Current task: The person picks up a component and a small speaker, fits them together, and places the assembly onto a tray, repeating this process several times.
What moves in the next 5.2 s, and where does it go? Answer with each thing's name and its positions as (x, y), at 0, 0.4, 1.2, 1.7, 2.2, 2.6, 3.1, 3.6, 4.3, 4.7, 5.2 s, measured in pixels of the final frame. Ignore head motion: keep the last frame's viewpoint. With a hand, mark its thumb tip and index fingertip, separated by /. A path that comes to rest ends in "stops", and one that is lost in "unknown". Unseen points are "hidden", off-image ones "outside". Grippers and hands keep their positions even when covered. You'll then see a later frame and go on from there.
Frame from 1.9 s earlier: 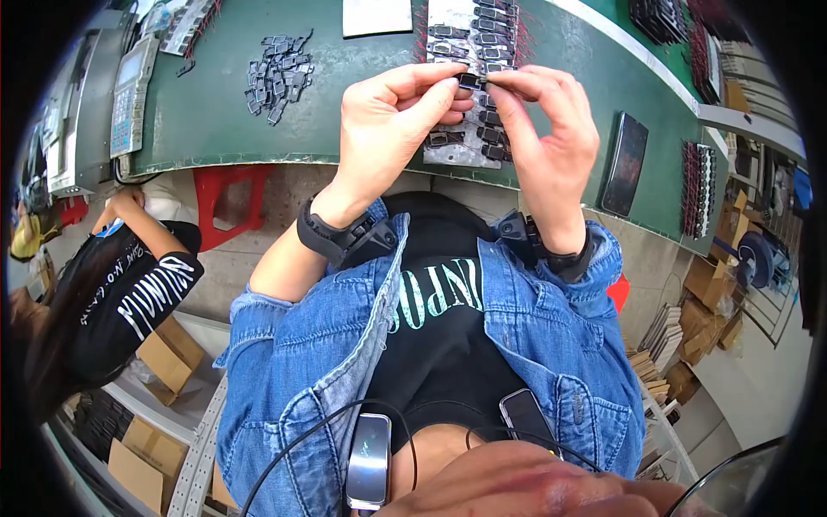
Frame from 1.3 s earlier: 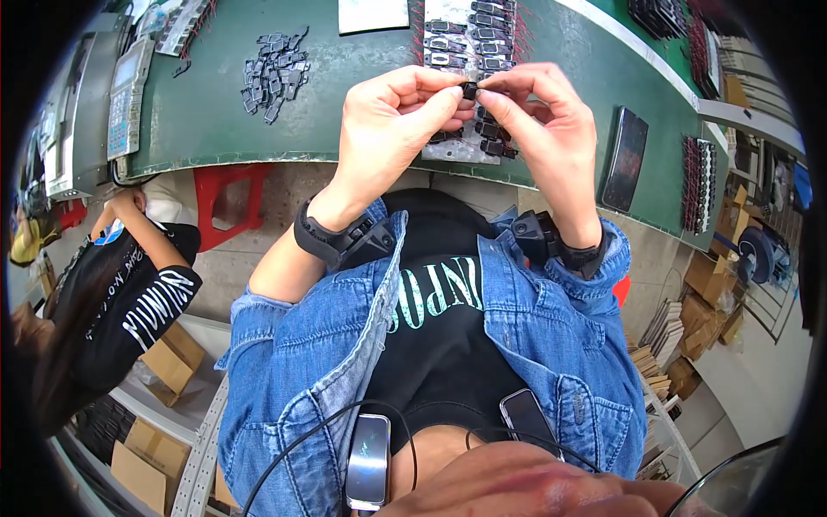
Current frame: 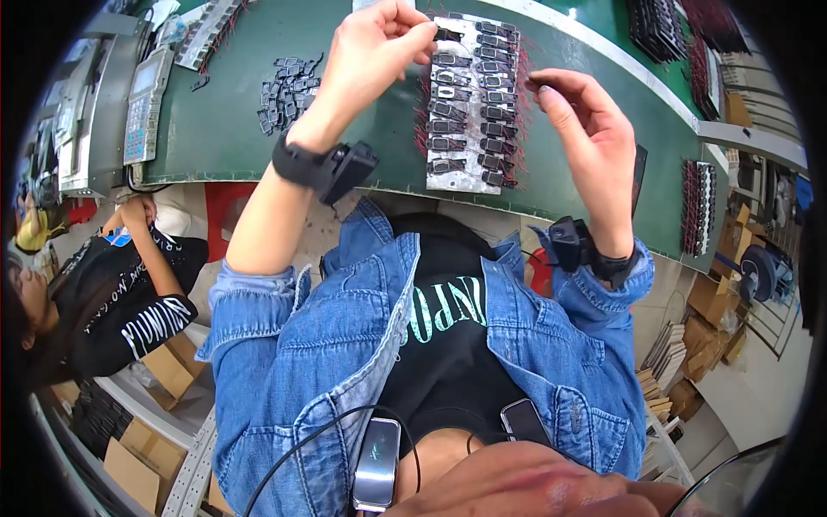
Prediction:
metal tray of assembled parts: (472, 106) (472, 106) (472, 106) (472, 106) (472, 106) (472, 106) (472, 106) (452, 103) (458, 109) (463, 105) (543, 114)
black housing and speaker assembly: (447, 35) (458, 54) (442, 46) stops
left hand: (429, 30)/(430, 30) (438, 46)/(433, 43) (265, 88)/(267, 76) (328, 111)/(332, 119) (304, 111)/(309, 113) (354, 105)/(355, 99) (436, 213)/(398, 117) (437, 206)/(408, 119) (436, 208)/(406, 126) (439, 209)/(406, 128) (477, 228)/(458, 137)
right hand: (546, 95)/(537, 70) (570, 105)/(561, 88) (552, 187)/(548, 166) (708, 234)/(686, 236) (705, 229)/(703, 220) (675, 195)/(669, 181) (513, 14)/(503, 7) (477, 24)/(475, 18) (480, 20)/(480, 15) (492, 16)/(488, 20) (588, 28)/(569, 25)

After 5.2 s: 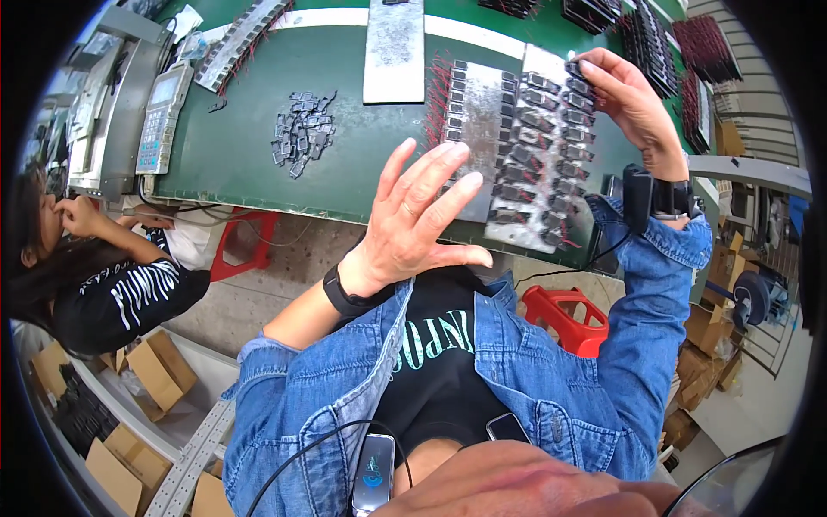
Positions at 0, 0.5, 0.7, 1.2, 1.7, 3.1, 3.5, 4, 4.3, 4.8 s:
metal tray of assembled parts: (545, 150) (559, 139) (554, 142) (551, 148) (548, 157) (550, 156) (561, 150) stops
left hand: (485, 253)/(469, 173) (422, 211)/(377, 140) (413, 196)/(378, 136) (362, 165)/(344, 129) (308, 146)/(306, 126) (513, 228)/(524, 202) (527, 222)/(531, 186) (537, 227)/(540, 171) (536, 223)/(538, 169) (537, 220)/(538, 174)
right hand: (586, 67)/(570, 65) (593, 82)/(584, 81) (583, 84)/(577, 84) (579, 95)/(580, 88) (513, 66)/(509, 59) (545, 113)/(547, 107) (566, 125)/(567, 115) (556, 150)/(556, 141) stops

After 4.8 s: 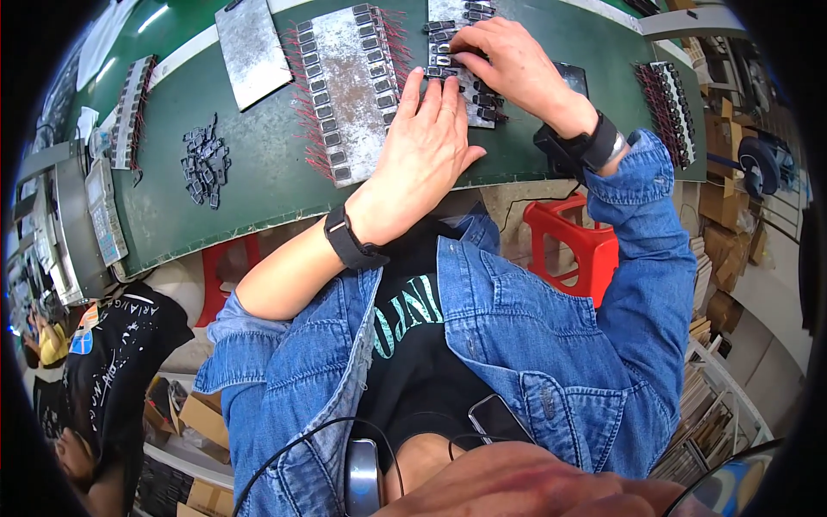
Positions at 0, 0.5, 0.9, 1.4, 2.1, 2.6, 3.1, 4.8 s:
left hand: (475, 145)/(455, 96) (445, 177)/(443, 129) (450, 162)/(442, 108) (453, 163)/(444, 110) (459, 194)/(457, 163) (454, 205)/(455, 181) (445, 206)/(452, 185) (274, 102)/(282, 88)
right hand: (463, 56)/(459, 46) (479, 116)/(463, 100) (474, 124)/(460, 107) (472, 98)/(459, 81) (471, 93)/(452, 77) (473, 67)/(455, 51) (473, 39)/(448, 21) (374, 12)/(357, 7)

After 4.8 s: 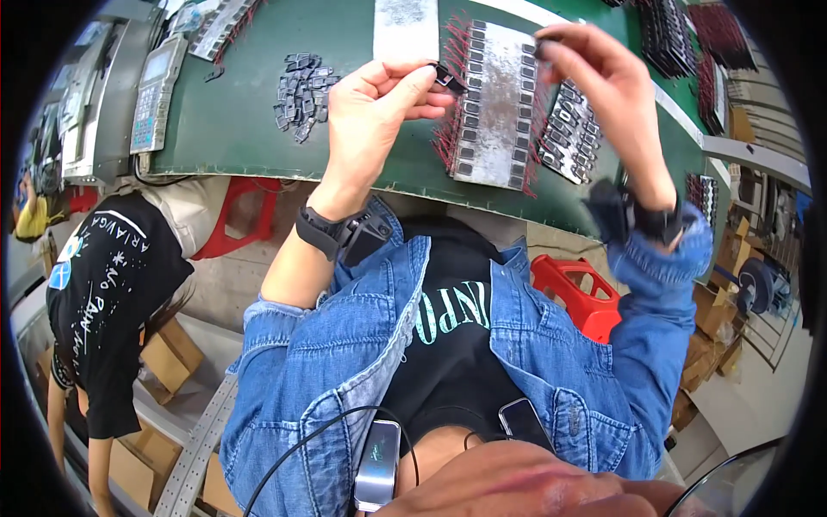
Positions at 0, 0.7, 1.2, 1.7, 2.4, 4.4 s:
black plastic housing: (447, 79) (485, 102) (486, 113) (471, 105) (481, 106) (482, 107)
small wired speaker: (543, 50) (491, 99) (490, 114) (473, 104) (484, 105) (484, 107)
left hand: (428, 74)/(434, 66) (474, 100)/(480, 97) (474, 110)/(480, 111) (457, 107)/(460, 103) (472, 105)/(474, 100) unknown
right hand: (552, 53)/(537, 39) (505, 109)/(505, 95) (500, 117)/(497, 99) (487, 119)/(490, 109) (494, 109)/(491, 104) (496, 108)/(494, 104)

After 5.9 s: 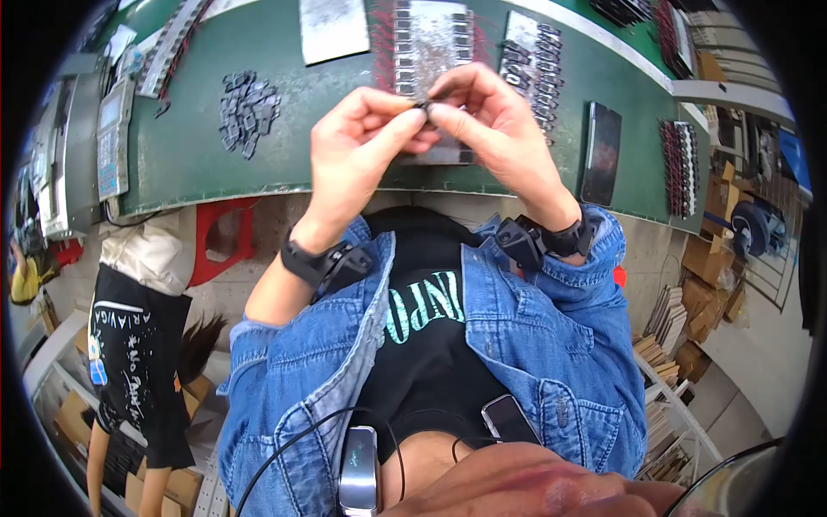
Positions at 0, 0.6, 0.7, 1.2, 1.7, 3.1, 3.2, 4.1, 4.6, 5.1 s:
black plastic housing: (424, 109) (542, 35) (533, 33) (541, 46) (533, 37) stops
small wired speaker: (426, 109) (542, 35) (533, 33) (539, 46) (532, 37) stops
black plastic housing: hidden hidden hidden hidden hidden (317, 99) (314, 101) (430, 116) (434, 128) (440, 135)
small wired speaker: (459, 17) (459, 17) (459, 17) (459, 17) (459, 17) (488, 15) (494, 0) (443, 107) (438, 123) (442, 131)
left hand: (413, 116)/(412, 107) (387, 96)/(380, 64) (383, 107)/(381, 79) (351, 108)/(358, 88) (338, 112)/(345, 93) (313, 116)/(302, 107) (311, 116)/(300, 106) (432, 137)/(430, 96) (433, 145)/(434, 103) (435, 147)/(439, 96)
right hand: (436, 114)/(434, 87) (540, 38)/(537, 33) (533, 35)/(531, 32) (543, 49)/(541, 39) (532, 70)/(541, 65) (490, 12)/outside (506, 11)/outside (455, 116)/(450, 97) (456, 126)/(452, 106) (451, 137)/(445, 121)

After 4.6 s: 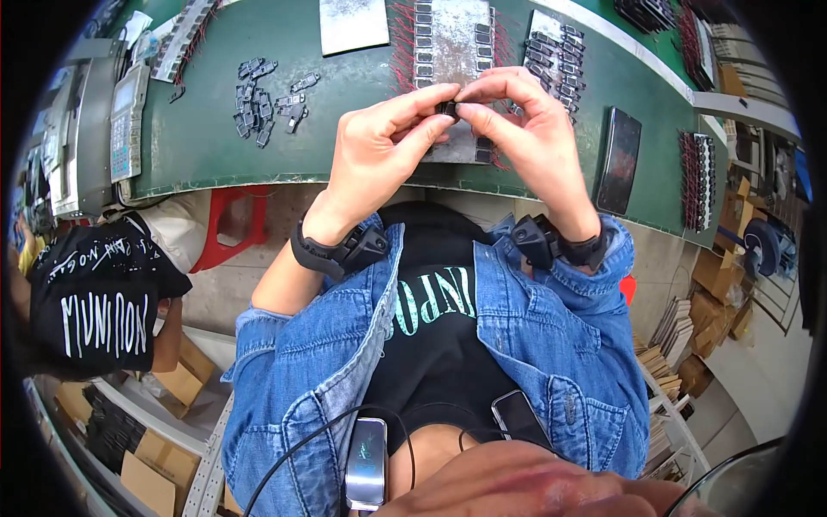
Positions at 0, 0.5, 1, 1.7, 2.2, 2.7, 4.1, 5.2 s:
black plastic housing: (447, 109) (452, 116) (542, 18) (545, 29) stops
small wired speaker: (451, 109) (455, 115) (542, 18) (543, 29) stops
black plastic housing: hidden hidden hidden hidden (314, 75) (366, 52) (445, 95) (546, 21)
small wired speaker: (482, 28) (482, 28) (482, 28) (482, 28) (488, 37) (460, 116) (445, 91) (548, 19)
left hand: (445, 125)/(448, 87) (447, 126)/(453, 81) (390, 115)/(382, 62) (283, 95)/(291, 79) (309, 81)/(307, 69) (362, 59)/(370, 38) (433, 95)/(444, 88) (383, 87)/(378, 50)
right hand: (467, 106)/(464, 89) (462, 118)/(457, 104) (553, 23)/(554, 19) (546, 19)/(541, 8) (494, 29)/(489, 16) (478, 118)/(470, 90) (459, 98)/(458, 69) (553, 22)/(552, 18)

